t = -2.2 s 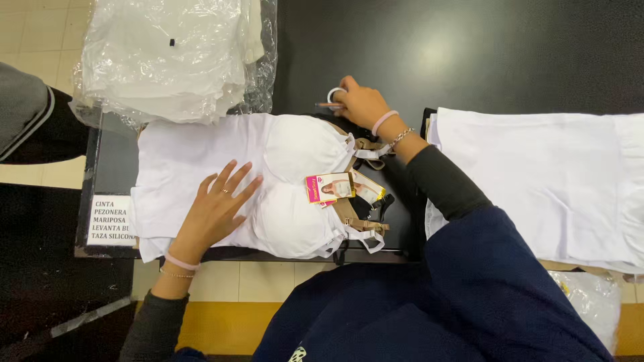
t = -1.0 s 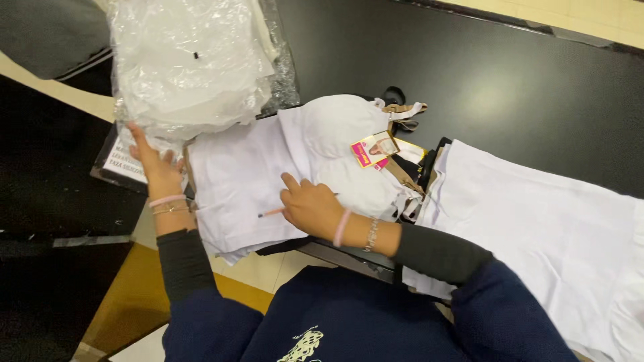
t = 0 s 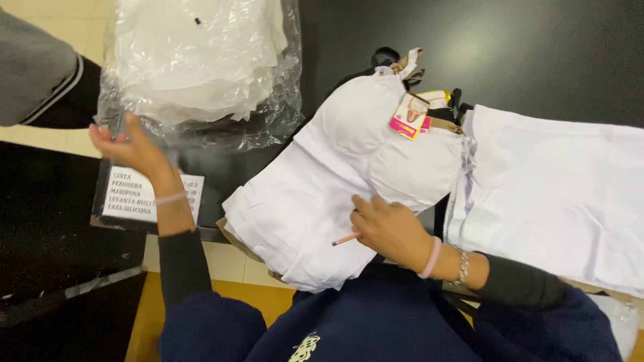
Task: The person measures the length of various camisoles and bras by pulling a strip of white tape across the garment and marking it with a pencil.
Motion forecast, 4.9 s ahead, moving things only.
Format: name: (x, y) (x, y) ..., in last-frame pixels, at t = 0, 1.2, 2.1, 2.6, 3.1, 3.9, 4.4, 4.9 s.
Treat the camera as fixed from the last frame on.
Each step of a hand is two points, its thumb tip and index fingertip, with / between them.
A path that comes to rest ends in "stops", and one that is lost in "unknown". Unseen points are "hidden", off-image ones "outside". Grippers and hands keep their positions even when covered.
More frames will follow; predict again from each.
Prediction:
white label tape roll: (336, 136) (479, 78) (485, 79) (474, 75) (519, 149) (497, 183) (485, 189) (473, 183)
pencil: (348, 238) (468, 83) (496, 101) (482, 98) (499, 102) stops
white camisole with tag: (342, 186) (370, 180) (394, 183) stops
left hand: (126, 116)/(90, 125) (328, 209)/(298, 198) (480, 87)/(480, 67) (467, 63)/(472, 64) (520, 148)/(524, 151) (490, 202)/(496, 179) (480, 203)/(485, 179) (464, 192)/(469, 167)
right hand: (359, 233)/(361, 223) (463, 91)/(483, 81) (518, 102)/(512, 100) (502, 98)/(496, 90) (517, 160)/(533, 143) (510, 195)/(511, 190) (505, 197)/(506, 193) (509, 196)/(500, 194)

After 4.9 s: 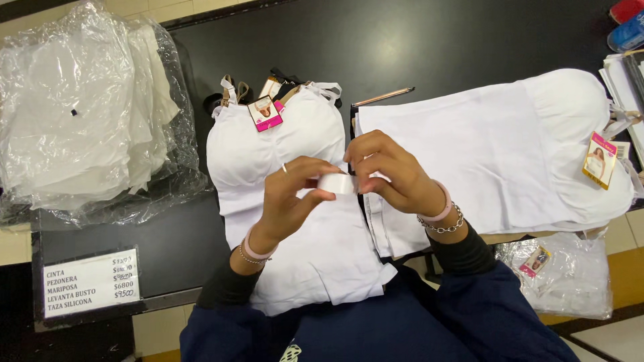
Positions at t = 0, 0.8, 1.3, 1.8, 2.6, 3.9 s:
white label tape roll: (336, 183) (265, 135) (270, 134) (305, 138) (327, 144) (477, 215)
stack of camisoles with white top layer: (498, 161) (498, 161) (498, 161) (498, 161) (483, 165) (510, 148)
left hand: (336, 193)/(334, 169) (252, 148)/(245, 130) (264, 147)/(254, 134) (298, 141)/(298, 130) (329, 153)/(329, 138) (467, 226)/(476, 219)
right hand: (360, 187)/(360, 185) (435, 123)/(434, 115) (501, 147)/(507, 146) (384, 167)/(387, 147) (469, 193)/(503, 180) (484, 149)/(511, 114)

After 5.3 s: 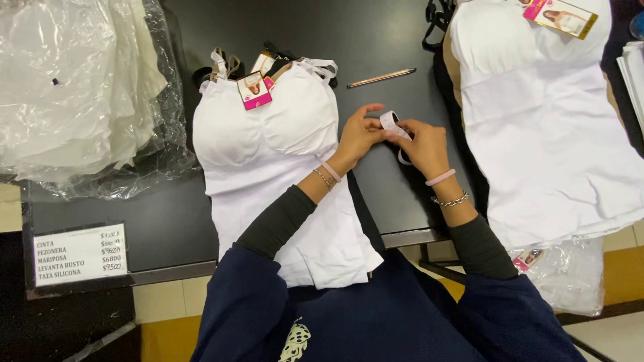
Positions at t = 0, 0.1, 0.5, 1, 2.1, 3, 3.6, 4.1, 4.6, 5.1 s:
white label tape roll: (390, 124) (387, 125) (382, 122) (374, 127) stops
white camisole with tag: (277, 176) (277, 176) (273, 186) (290, 185) (292, 190) (306, 194) (295, 179) (291, 180) (288, 175) (297, 171)
left hand: (393, 134)/(383, 107) (390, 139)/(377, 109) (322, 168)/(323, 141) (338, 212)/(335, 175) (283, 134)/(301, 133) (242, 85)/(238, 98) (198, 50)/(208, 42) (171, 4)/(173, 15) outside/(135, 10) outside
right hand: (388, 133)/(396, 127) (388, 140)/(394, 131) (400, 153)/(394, 119) (427, 165)/(424, 132) (322, 153)/(314, 138) (322, 85)/(333, 78) (314, 74)/(307, 66) (286, 41)/(289, 33) outside/(300, 4) outside

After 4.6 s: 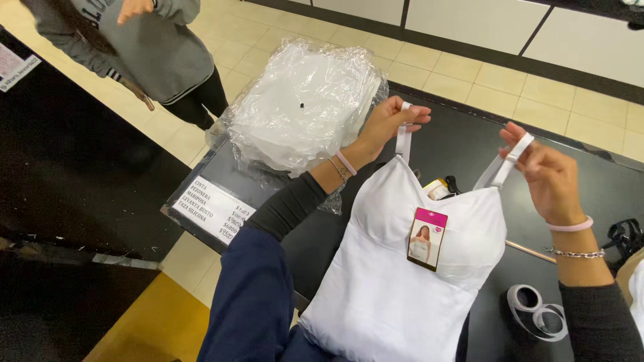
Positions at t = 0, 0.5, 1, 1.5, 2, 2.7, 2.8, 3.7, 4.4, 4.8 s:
white camisole with tag: (408, 274) (410, 268) (406, 299) (395, 333) (403, 345) stops
white camisole with tag: hidden hidden hidden (421, 233) (421, 233) (426, 235) (425, 235) (434, 233) stops
left hand: (419, 109)/(406, 113) (436, 109)/(435, 102) (404, 220)/(411, 217) (345, 357)/(357, 353) (395, 188)/(388, 186) (417, 183)/(408, 182) (418, 177)/(414, 166) (428, 110)/(431, 103) (430, 106)/(433, 100) (424, 127)/(431, 119)
right hand: (524, 170)/(531, 178) (529, 136)/(528, 125) (503, 257)/(491, 248) outside (497, 253)/(497, 246) (470, 204)/(468, 208) (484, 198)/(480, 198) (539, 153)/(525, 141) (548, 138)/(533, 133) (542, 169)/(537, 158)

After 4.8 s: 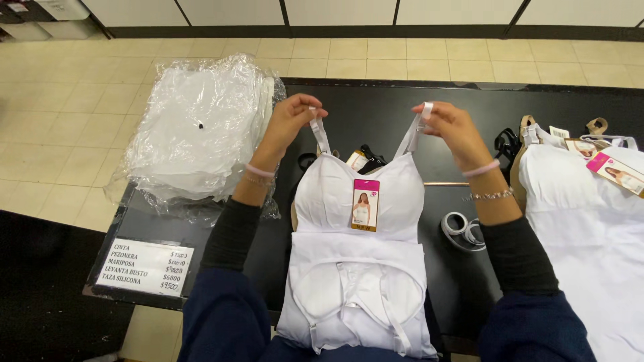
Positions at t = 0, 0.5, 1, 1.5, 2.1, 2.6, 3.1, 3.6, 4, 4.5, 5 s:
white camisole with tag: (359, 201) (370, 278) (366, 308) stops
beige camisole with tag: hidden (354, 203) (354, 203) (353, 202) (352, 203) (353, 202) (350, 202) (357, 270) (350, 268) (349, 263) (351, 268)
left hand: (318, 113)/(321, 104) (307, 331)/(312, 329) (307, 229)/(311, 214) (329, 169)/(321, 169) (323, 124)/(327, 126) (315, 120)/(321, 121) (310, 129)/(312, 125) (288, 340)/(298, 345) (328, 332)/(329, 335) (332, 341)/(324, 333) (315, 177)/(309, 174)
right hand: (422, 117)/(416, 109) (406, 332)/(391, 330) (416, 233)/(420, 236) (383, 173)/(388, 174) (378, 147)/(372, 147) (391, 121)/(380, 122) (395, 137)/(395, 135) (430, 340)/(397, 330) (414, 341)/(380, 341) (400, 178)/(406, 183) (386, 170)/(396, 172)

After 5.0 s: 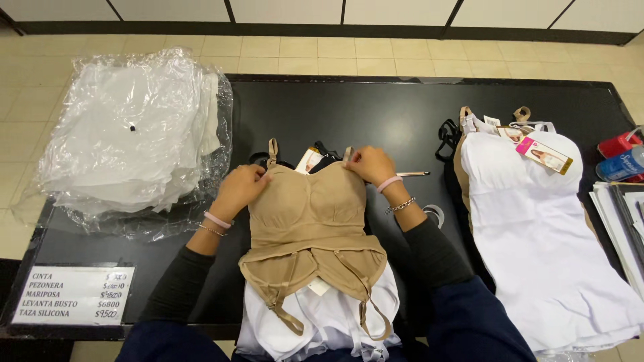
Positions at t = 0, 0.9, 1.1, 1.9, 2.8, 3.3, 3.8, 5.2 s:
beige camisole with tag: (307, 203) (309, 196) (307, 193) (310, 268) stops
left hand: (271, 178)/(264, 175) (271, 121)/(273, 110) (253, 80)/(253, 69) (230, 338)/(251, 312) (259, 115)/(265, 113) (235, 98)/(242, 96) (235, 82)/(252, 89) (313, 139)/(301, 107)
right hand: (342, 166)/(352, 168) (339, 104)/(332, 95) (341, 84)/(337, 71) (383, 304)/(368, 293) (315, 145)/(316, 149) (359, 138)/(357, 134) (339, 85)/(342, 93) (327, 91)/(321, 89)

